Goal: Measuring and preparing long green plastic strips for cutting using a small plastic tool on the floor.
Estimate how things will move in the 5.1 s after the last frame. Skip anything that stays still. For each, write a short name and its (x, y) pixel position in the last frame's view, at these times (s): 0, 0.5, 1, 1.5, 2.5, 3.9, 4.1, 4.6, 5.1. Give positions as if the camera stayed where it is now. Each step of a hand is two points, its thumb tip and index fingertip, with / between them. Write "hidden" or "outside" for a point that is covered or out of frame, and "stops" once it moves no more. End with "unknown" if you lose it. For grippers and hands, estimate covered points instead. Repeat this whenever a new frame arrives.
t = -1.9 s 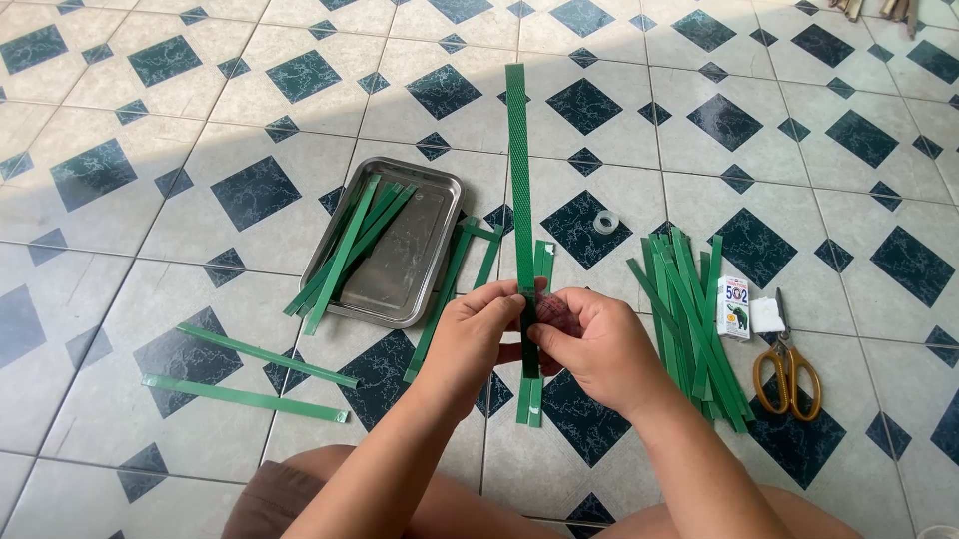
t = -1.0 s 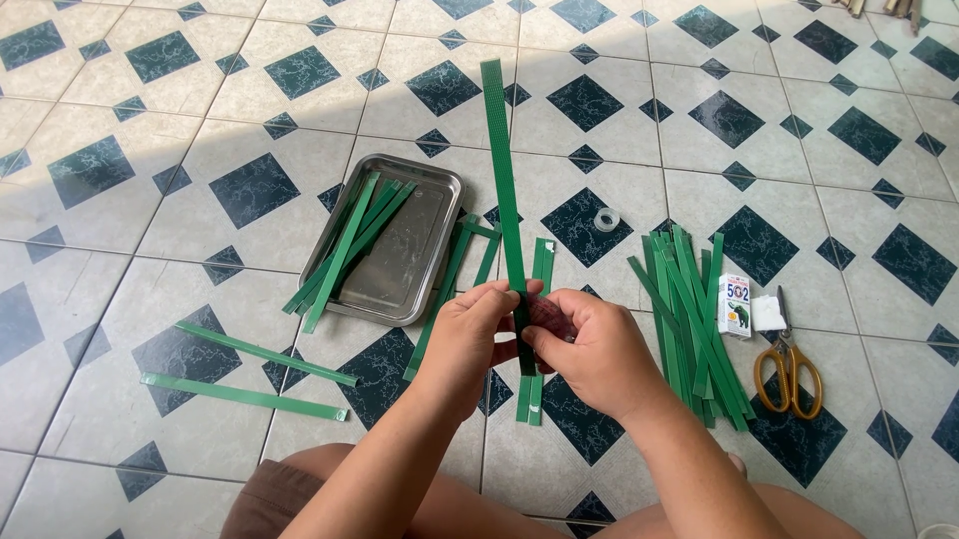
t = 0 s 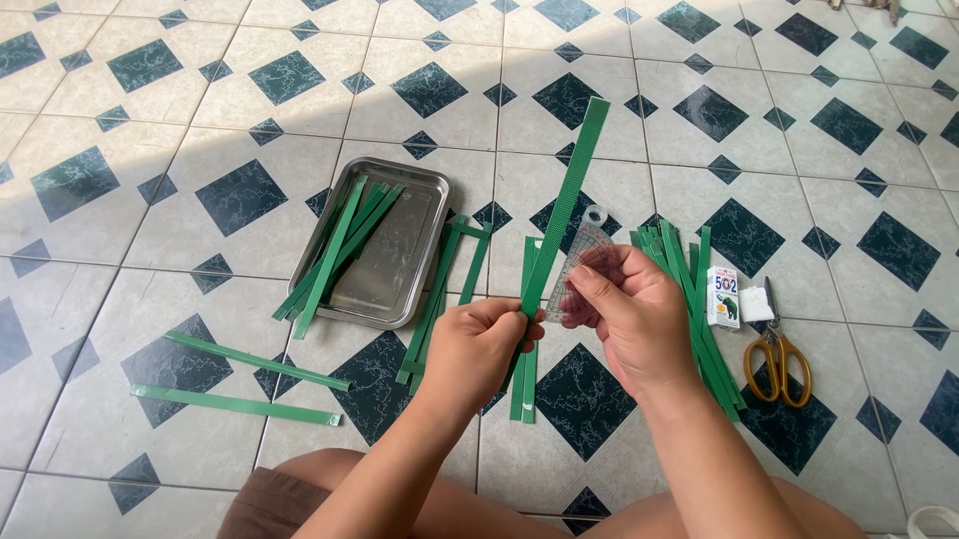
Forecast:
long green plastic strip: (551, 244) (560, 258) (559, 260) (559, 262) (565, 263) (531, 287) (509, 310) (504, 311) (497, 311)
clear plastic protractor: (578, 274) (577, 277) (575, 276) (576, 277) (578, 278) (552, 297) (531, 304) (527, 311) (526, 312)
left hand: (519, 320)/(544, 316) (527, 333)/(548, 327) (528, 333)/(547, 325) (529, 333)/(549, 326) (532, 333)/(551, 326) (506, 292)/(524, 276) (501, 286)/(525, 273) (495, 283)/(516, 271) (491, 288)/(517, 276)
right hand: (576, 270)/(581, 265) (564, 275)/(568, 272) (566, 274)/(568, 271) (567, 273)/(569, 270) (570, 274)/(571, 275) (533, 295)/(533, 294) (503, 317)/(507, 312) (500, 321)/(501, 317) (503, 327)/(510, 320)

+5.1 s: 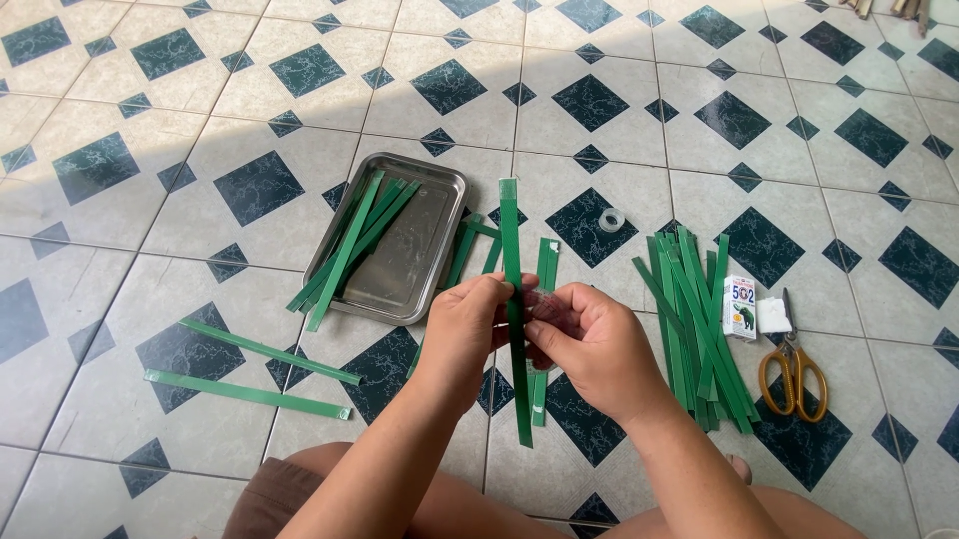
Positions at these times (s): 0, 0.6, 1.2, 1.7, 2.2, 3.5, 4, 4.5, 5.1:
long green plastic strip: (515, 311) (542, 348) (543, 351) (544, 358) (523, 362) (618, 306) (539, 214) (538, 206) (540, 197)
clear plastic protractor: (545, 314) (604, 279) (598, 281) (609, 280) (605, 322) (667, 307) (573, 297) (567, 304) (564, 297)
left hand: (511, 289)/(537, 278) (545, 332)/(566, 322) (546, 334)/(567, 326) (551, 331)/(574, 331) (527, 301)/(567, 319) (586, 365)/(585, 379) (540, 298)/(552, 288) (539, 296)/(551, 279) (540, 300)/(552, 273)
right hand: (522, 328)/(528, 322) (598, 274)/(600, 269) (590, 280)/(592, 278) (614, 268)/(608, 264) (610, 281)/(583, 282) (679, 245)/(662, 260) (575, 287)/(573, 264) (572, 291)/(565, 275) (549, 309)/(557, 279)

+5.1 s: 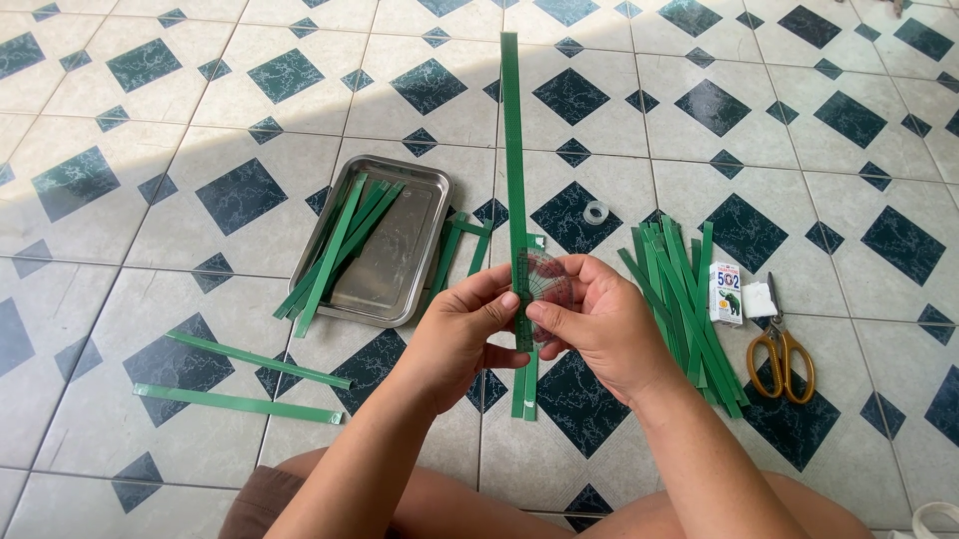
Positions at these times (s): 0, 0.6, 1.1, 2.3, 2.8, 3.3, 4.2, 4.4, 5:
long green plastic strip: (515, 193) (519, 189) (519, 191) (524, 190) (529, 190) (487, 213) (476, 206) (511, 219) (558, 256)
clear plastic protractor: (544, 292) (544, 293) (544, 294) (547, 296) (549, 300) (533, 310) (535, 307) (564, 277) (574, 272)
left hand: (519, 296)/(532, 269) (520, 297)/(533, 266) (520, 297)/(533, 266) (521, 296)/(530, 271) (524, 297)/(534, 276) (495, 292)/(521, 274) (487, 286)/(516, 275) (499, 298)/(525, 291) (530, 324)/(557, 324)
right hand: (529, 305)/(537, 274) (529, 309)/(534, 280) (527, 311)/(532, 282) (528, 314)/(529, 281) (526, 310)/(527, 299) (506, 333)/(512, 325) (514, 323)/(519, 317) (547, 288)/(551, 284) (560, 278)/(558, 270)

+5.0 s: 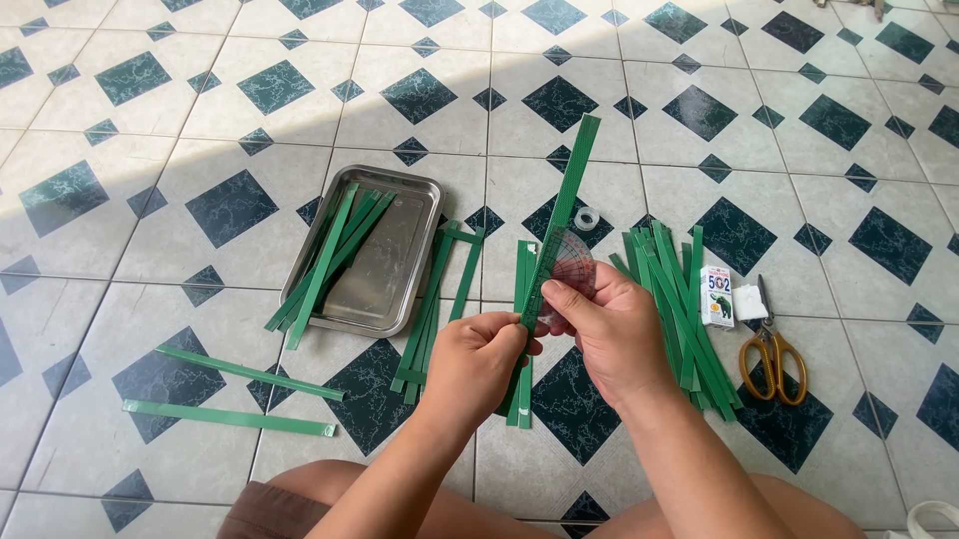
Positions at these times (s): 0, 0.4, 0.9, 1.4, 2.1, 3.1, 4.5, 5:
long green plastic strip: (547, 264) (547, 264) (547, 267) (523, 296) (491, 326) (485, 327) (527, 366) (524, 362)
clear plastic protractor: (563, 279) (563, 278) (564, 279) (545, 298) (516, 323) (550, 287) (560, 277) (562, 277)
left hand: (520, 332)/(548, 331) (516, 330)/(543, 325) (517, 332)/(544, 327) (491, 310)/(516, 299) (480, 295)/(511, 284) (474, 302)/(509, 294) (522, 340)/(554, 342) (522, 336)/(554, 340)
right hand: (549, 286)/(547, 277) (547, 286)/(545, 275) (547, 286)/(545, 277) (523, 307)/(525, 304) (493, 342)/(496, 337) (539, 297)/(540, 288) (548, 286)/(546, 275) (559, 282)/(553, 278)

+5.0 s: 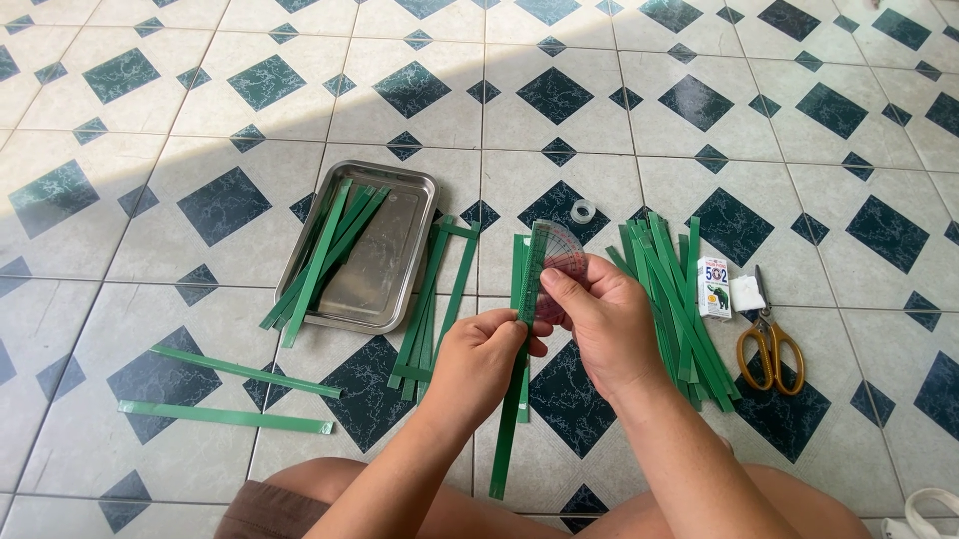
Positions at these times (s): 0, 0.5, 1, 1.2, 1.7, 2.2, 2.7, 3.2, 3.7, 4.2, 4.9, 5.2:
long green plastic strip: (518, 356) (469, 346) (472, 350) (474, 341) (473, 351) (492, 341) (497, 322) (491, 341) (497, 344) (671, 315) hidden hidden
clear plastic protractor: (556, 269) (600, 301) (601, 303) (600, 304) (599, 305) (563, 354) (534, 396) (537, 397) (539, 397) (656, 332) (603, 347) (543, 318)
long light green plastic strip: (318, 262) (318, 262) (318, 262) (318, 262) (318, 262) (318, 262) (318, 262) (318, 262) (318, 262) (319, 246) (374, 247) (452, 231)
left hand: (516, 330)/(548, 333) (463, 286)/(501, 296) (456, 271)/(511, 293) (462, 269)/(495, 290) (453, 259)/(492, 287) (470, 272)/(502, 274) (444, 255)/(473, 258) (441, 249)/(468, 267) (442, 251)/(475, 266) (352, 281)/(325, 265) (364, 295)/(367, 274) (475, 293)/(485, 271)
right hand: (552, 275)/(547, 271) (606, 288)/(592, 285) (606, 283)/(583, 281) (607, 284)/(584, 281) (607, 283)/(581, 281) (531, 303)/(513, 320) (506, 336)/(501, 346) (487, 353)/(488, 361) (488, 352)/(492, 358) (641, 293)/(679, 290) (574, 295)/(581, 305) (533, 289)/(531, 296)

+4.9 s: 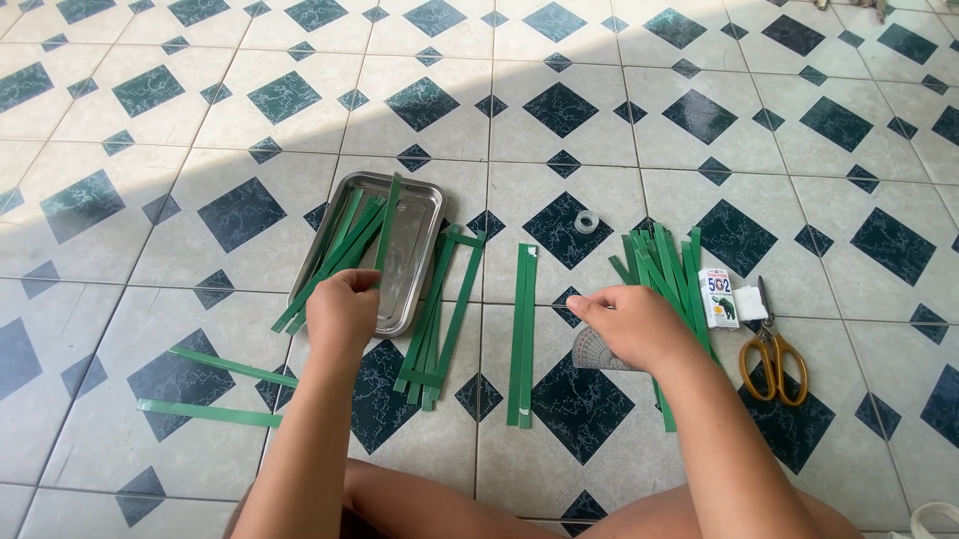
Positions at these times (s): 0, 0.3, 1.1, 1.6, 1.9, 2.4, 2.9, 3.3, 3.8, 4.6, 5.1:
clear plastic protractor: (602, 350) (543, 320) (524, 299) (526, 298) (527, 299) (528, 300) (527, 300) (528, 302) (528, 302) (522, 311) (519, 314)
long light green plastic strip: (382, 252) (456, 235) (493, 221) (494, 209) (494, 205) (496, 200) (497, 199) (498, 198) (500, 197) (474, 210) (465, 206)
left hand: (372, 298)/(375, 278) (477, 296)/(488, 275) (496, 300)/(507, 266) (503, 304)/(512, 262) (505, 303)/(511, 261) (502, 302)/(511, 260) (505, 304)/(514, 259) (505, 305)/(514, 261) (506, 305)/(517, 263) (488, 290)/(514, 267) (487, 292)/(512, 273)
right hand: (574, 299)/(582, 310) (534, 292)/(532, 300) (522, 302)/(533, 290) (518, 304)/(531, 294) (516, 307)/(528, 294) (514, 308)/(520, 299) (512, 310)/(516, 299) (510, 310)/(514, 300) (513, 310)/(509, 300) (499, 327)/(502, 322) (503, 330)/(505, 322)

